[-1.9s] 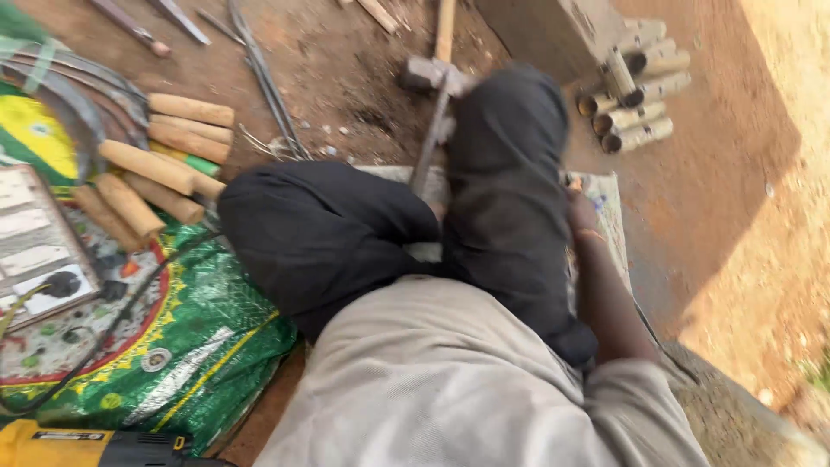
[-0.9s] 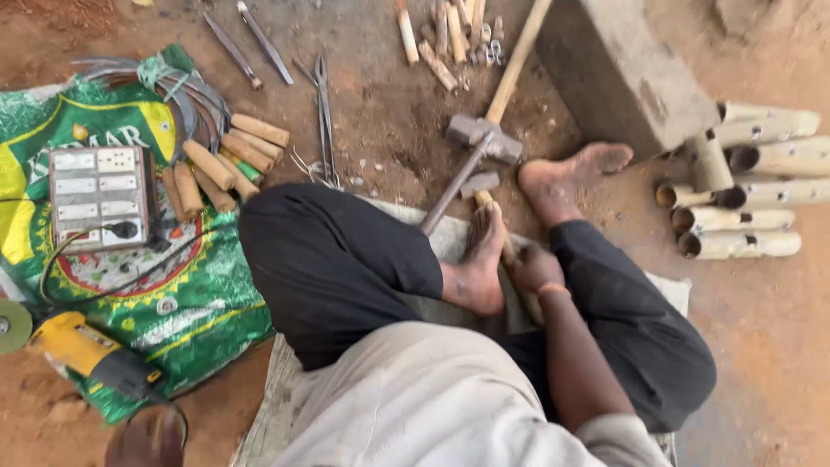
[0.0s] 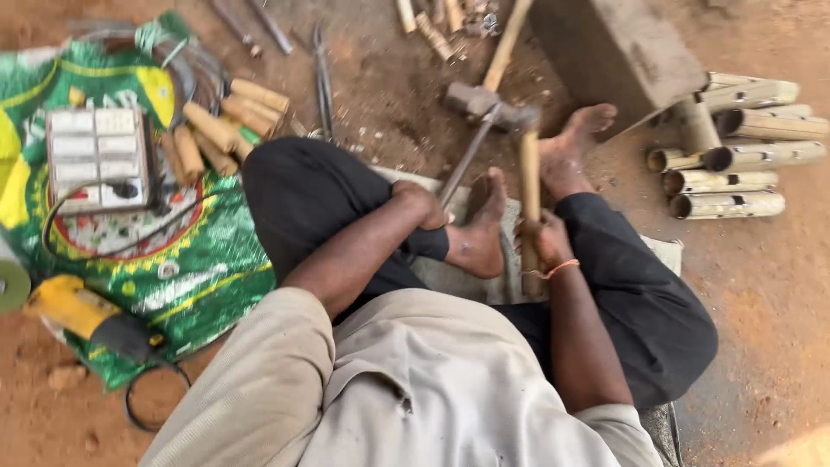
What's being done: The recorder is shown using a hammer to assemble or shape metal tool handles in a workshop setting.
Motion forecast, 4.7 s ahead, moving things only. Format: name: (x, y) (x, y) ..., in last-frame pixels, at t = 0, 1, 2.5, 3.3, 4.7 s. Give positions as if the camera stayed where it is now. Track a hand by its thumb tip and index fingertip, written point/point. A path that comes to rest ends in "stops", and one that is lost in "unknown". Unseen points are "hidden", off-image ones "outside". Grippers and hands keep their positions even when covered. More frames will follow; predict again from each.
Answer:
short wooden-handled hammer: (529, 175) (610, 96) (570, 88) (482, 138) (622, 150)
left hand: (451, 221)/(428, 212) (440, 173)/(431, 158) (442, 166)/(435, 151) (440, 165)/(434, 141) (447, 165)/(440, 165)
right hand: (521, 226)/(519, 222) (527, 139)/(539, 131) (525, 141)/(523, 141) (488, 172)/(499, 174) (615, 189)/(618, 153)

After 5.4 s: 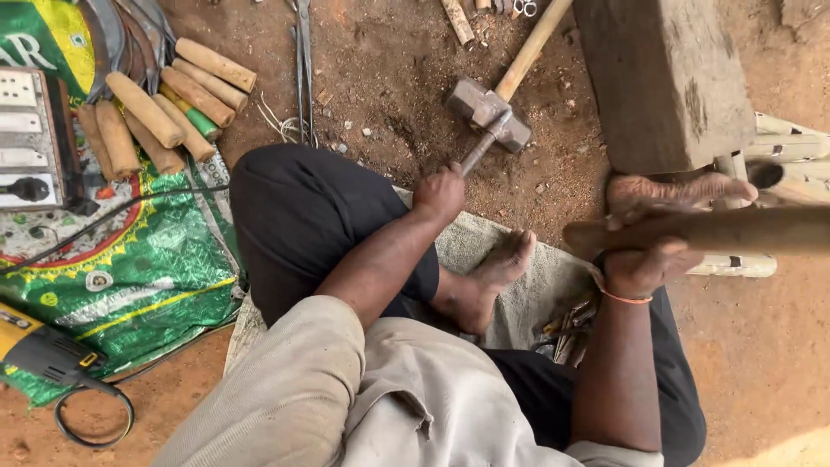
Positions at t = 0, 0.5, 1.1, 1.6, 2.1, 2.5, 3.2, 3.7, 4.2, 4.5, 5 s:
short wooden-handled hammer: (739, 231) (618, 188) outside (607, 177) (610, 169) (618, 166) (634, 103) (568, 117) (554, 122) (563, 144) (552, 143)
tapered steel rod: (476, 152) (480, 155) (481, 142) (482, 132) (491, 123) (482, 122) (474, 113) (480, 120) (472, 117) stops
small metal ring: (494, 130) (498, 137) (498, 125) (499, 115) (513, 108) (504, 108) (495, 97) (500, 108) (494, 103) stops
left hand: (453, 182)/(447, 174) (454, 188)/(451, 175) (542, 61)/(529, 29) (480, 155)/(460, 153) (481, 137)/(462, 140) (470, 135)/(450, 134) (463, 122)/(445, 126) (463, 128)/(448, 143) (466, 132)/(449, 136) (460, 127)/(450, 138) (458, 124)/(449, 139)
right hand: (634, 220)/(619, 202) (591, 239)/(584, 241) outside/(824, 292) (567, 174)/(581, 169) (571, 176)/(588, 169) (585, 166)/(598, 162) (602, 119)/(606, 111) (547, 134)/(560, 133) (537, 144)/(550, 144) (543, 147)/(556, 137) (545, 157)/(555, 152)

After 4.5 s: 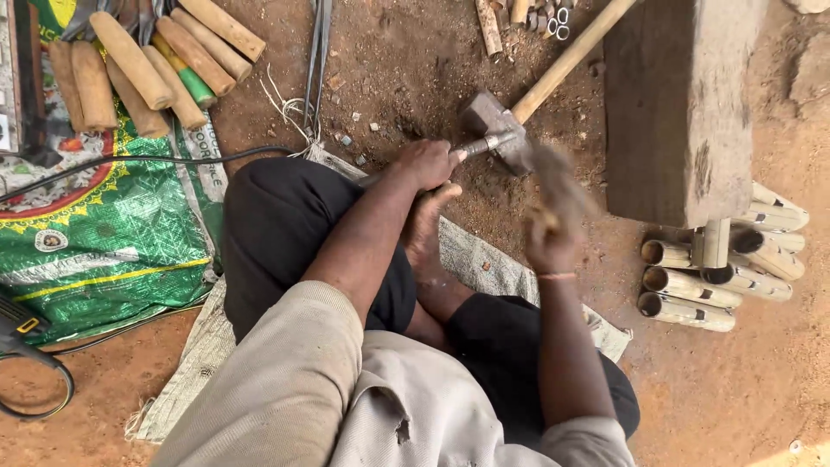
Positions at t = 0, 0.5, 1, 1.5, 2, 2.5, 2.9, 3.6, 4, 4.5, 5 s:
short wooden-handled hammer: (555, 205) (544, 196) (555, 209) (538, 204) (525, 194) (522, 187) (537, 223) (566, 239) stops
tapered steel rod: (469, 150) (471, 151) (470, 154) (473, 152) (468, 152) (471, 151) (474, 158) (513, 154) (515, 164) (514, 145) (518, 154)
small metal ring: (493, 141) (493, 143) (494, 145) (498, 144) (496, 148) (494, 150) (493, 153) (534, 151) (584, 178) (668, 221) (673, 253)
left hand: (457, 156)/(444, 163) (456, 153)/(443, 164) (463, 158)/(443, 156) (457, 148)/(446, 163) (464, 172)/(446, 162) (468, 157)/(452, 163) (464, 155)/(453, 146) (498, 160)/(499, 149) (497, 168)/(482, 184) (503, 165)/(487, 149) (502, 178)/(487, 152)
right hand: (535, 205)/(550, 198) (535, 212)/(545, 208) (536, 207)/(546, 197) (526, 211)/(539, 203) (519, 200)/(530, 206) (520, 205)/(534, 204) (526, 222)/(541, 226) (520, 152)/(520, 137) (635, 153)/(606, 139) (704, 231)/(651, 198) (715, 270)/(652, 225)

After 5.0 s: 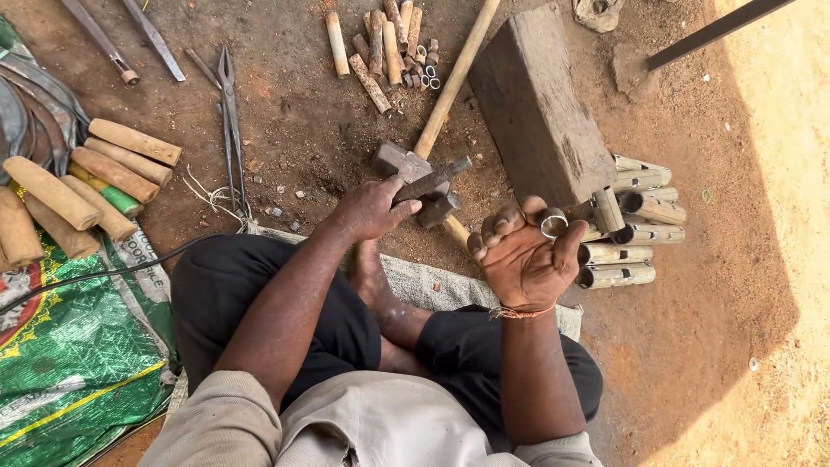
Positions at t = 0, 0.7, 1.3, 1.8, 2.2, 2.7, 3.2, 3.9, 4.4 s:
short wooden-handled hammer: (456, 231) (456, 231) (456, 231) (468, 230) (475, 193) (471, 206) (564, 214) (406, 197) (420, 197)
tapered steel rod: (425, 183) (432, 190) (410, 175) (377, 179) stops
small metal ring: (554, 224) (475, 168) (433, 162) (392, 167) stops
left hand: (419, 207)/(401, 189) (422, 215)/(404, 204) (403, 195)/(386, 188) (370, 195)/(352, 192) (374, 195)/(357, 197) (377, 195)/(362, 201) (376, 193)/(364, 208) (366, 184)/(362, 207) (379, 192)/(361, 198)
right hand: (587, 226)/(531, 210) (467, 190)/(458, 149) (418, 204)/(441, 168) (455, 248)/(466, 225) (470, 218)/(485, 204) (488, 222)/(478, 204) (505, 210)/(509, 207) (449, 213)/(449, 215) (449, 215)/(457, 208)

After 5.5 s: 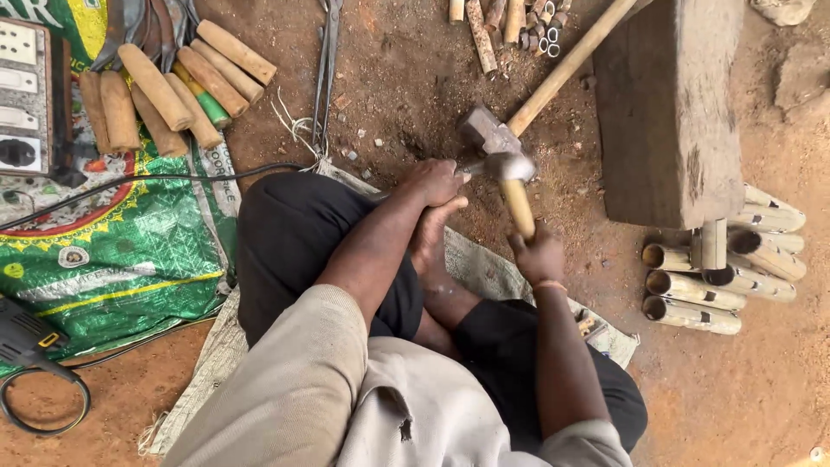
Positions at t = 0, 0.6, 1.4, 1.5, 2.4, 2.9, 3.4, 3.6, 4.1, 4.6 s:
short wooden-handled hammer: (517, 204) (521, 202) (639, 234) (654, 254) (576, 206) (553, 205) (533, 202) (646, 247) (615, 233) (608, 223)
right hand: (521, 230)/(533, 226) (525, 227)/(538, 222) (573, 230)/(581, 218) (580, 230)/(584, 223) (547, 226)/(564, 219) (532, 234)/(545, 224) (524, 232)/(540, 220) (562, 222)/(580, 221) (560, 230)/(578, 227) (555, 226)/(570, 224)

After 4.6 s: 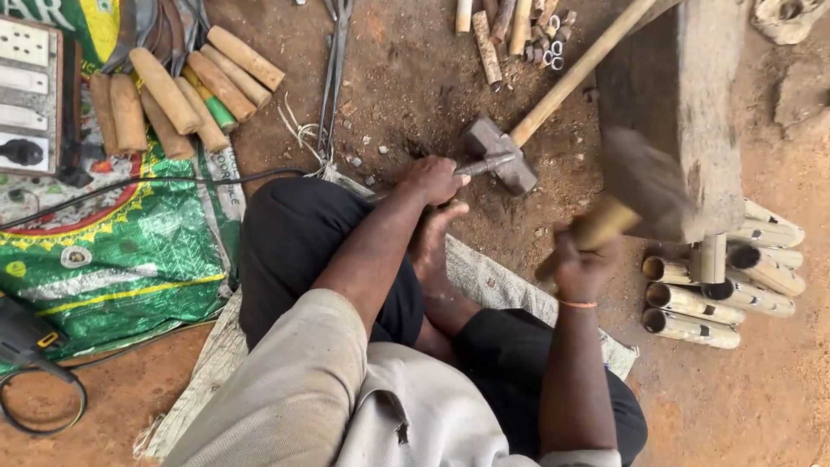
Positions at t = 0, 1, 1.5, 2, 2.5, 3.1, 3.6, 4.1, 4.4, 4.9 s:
short wooden-handled hammer: (610, 221) (583, 203) (554, 198) (546, 216) (574, 181) stops
tapered steel rod: (471, 169) (472, 165) (472, 160) (469, 157) (498, 173) (508, 184) (479, 146) (484, 139) (479, 141) hidden
small metal ring: (492, 162) (496, 158) (495, 151) (489, 152) (523, 170) (550, 178) (661, 188) hidden hidden hidden
left hand: (469, 178)/(451, 180) (466, 174)/(451, 166) (466, 173)/(445, 161) (457, 162)/(443, 168) (496, 174)/(473, 173) (482, 208)/(480, 192) (455, 170)/(452, 156) (455, 161)/(450, 149) (453, 165)/(448, 154) (472, 157)/(459, 121)
right hand: (556, 224)/(571, 222) (551, 227)/(566, 221) (535, 226)/(547, 218) (538, 241)/(552, 234) (517, 170)/(510, 162) (546, 149)/(526, 166) (644, 152)/(662, 172) (603, 111)/(607, 83) (588, 90)/(587, 75) (700, 145)/(661, 118)

